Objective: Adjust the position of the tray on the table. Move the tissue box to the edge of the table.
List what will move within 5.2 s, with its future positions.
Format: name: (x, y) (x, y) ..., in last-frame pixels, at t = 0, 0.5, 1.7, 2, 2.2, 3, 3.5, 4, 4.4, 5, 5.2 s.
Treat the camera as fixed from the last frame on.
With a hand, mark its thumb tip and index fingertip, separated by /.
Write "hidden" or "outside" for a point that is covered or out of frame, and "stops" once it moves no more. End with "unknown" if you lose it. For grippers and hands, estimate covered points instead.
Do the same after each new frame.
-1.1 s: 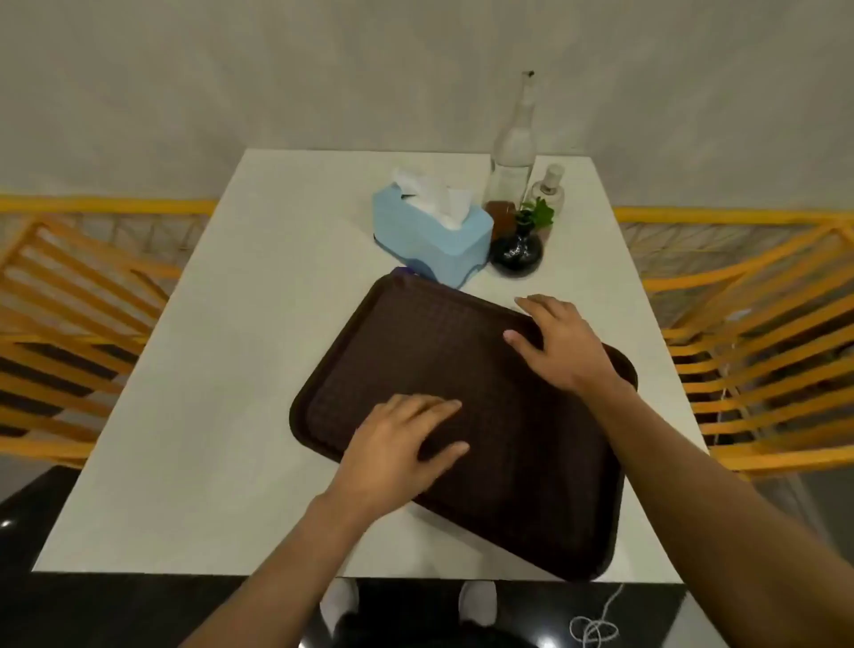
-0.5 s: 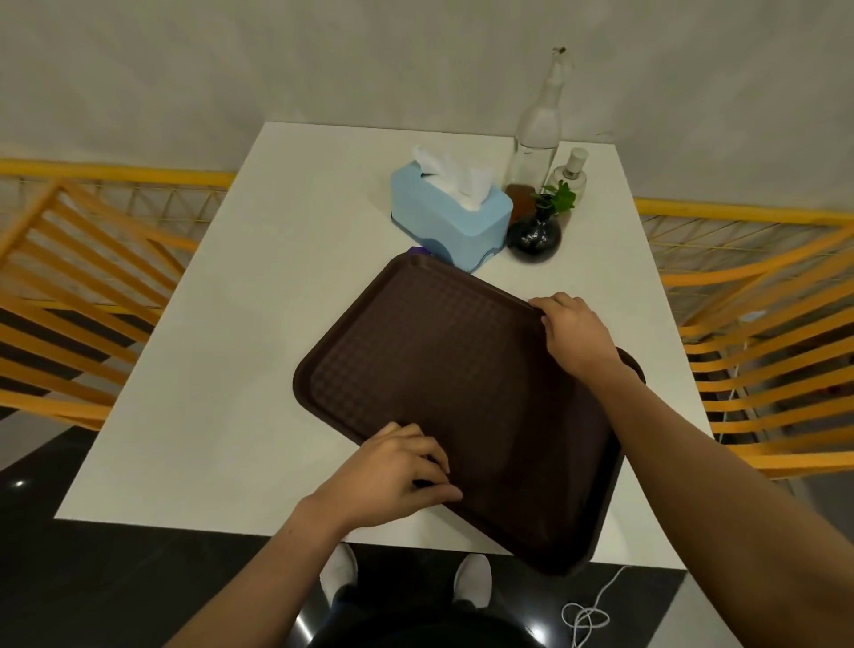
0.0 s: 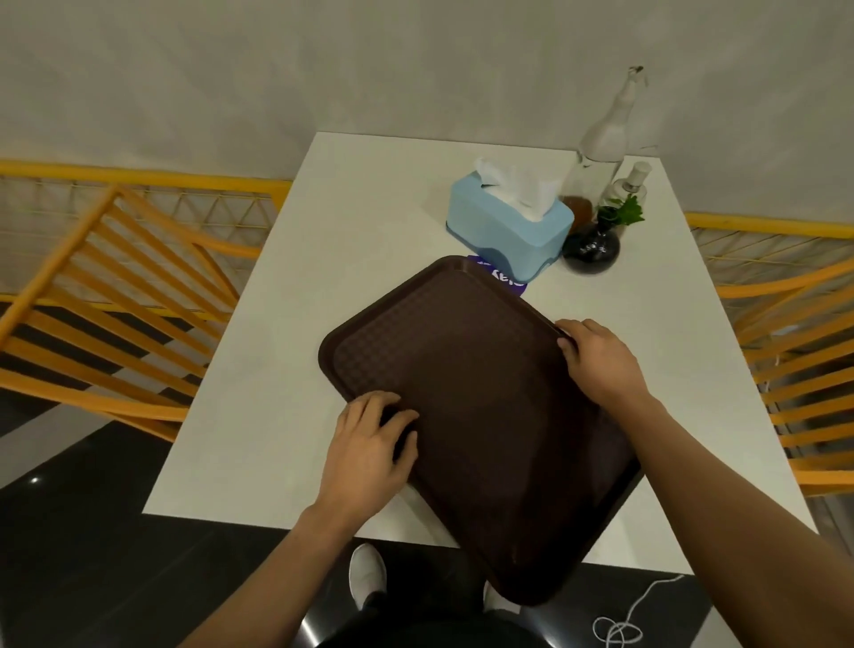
dark brown tray: (487, 418) (420, 397) (360, 351) (354, 333) (344, 323) (343, 321) (344, 303) stops
light blue tissue box: (508, 226) (508, 226) (508, 226) (508, 226) (508, 226) (508, 226) (508, 226) (506, 220) (510, 227) (491, 201) (475, 186)
left hand: (412, 433)/(410, 414) (328, 405)/(301, 367) (260, 331)/(259, 306) (254, 307)/(254, 284) (246, 295)/(247, 272) (242, 294)/(242, 268) (283, 274)/(282, 249) (476, 225)/(451, 159) (486, 226)/(478, 176) (464, 198)/(455, 162) (447, 183)/(436, 152)
right hand: (565, 339)/(559, 325) (494, 330)/(502, 309) (442, 322)/(459, 288) (436, 307)/(456, 281) (427, 297)/(444, 274) (422, 297)/(441, 273) (443, 267)/(452, 267) (511, 219)/(573, 182) (506, 241)/(564, 210) (494, 213)/(547, 183) (480, 196)/(522, 163)

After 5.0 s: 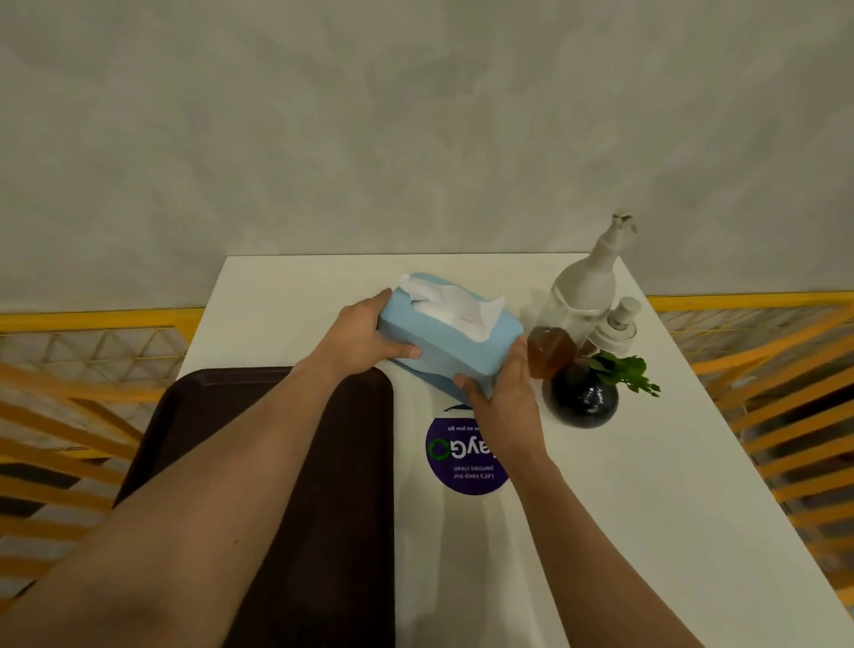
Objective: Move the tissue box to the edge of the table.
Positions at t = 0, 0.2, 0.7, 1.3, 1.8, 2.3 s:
light blue tissue box: (450, 334) (428, 316) (329, 298) (282, 274) (279, 264) (281, 259)
left hand: (419, 352)/(402, 302) (395, 333)/(377, 290) (287, 312)/(256, 276) (226, 286)/(208, 263) (214, 280)/(203, 255) (216, 274)/(206, 250)
right hand: (461, 373)/(518, 328) (439, 348)/(485, 302) (338, 311)/(359, 262) (290, 286)/(314, 244) (282, 274)/(308, 237) (284, 270)/(311, 233)

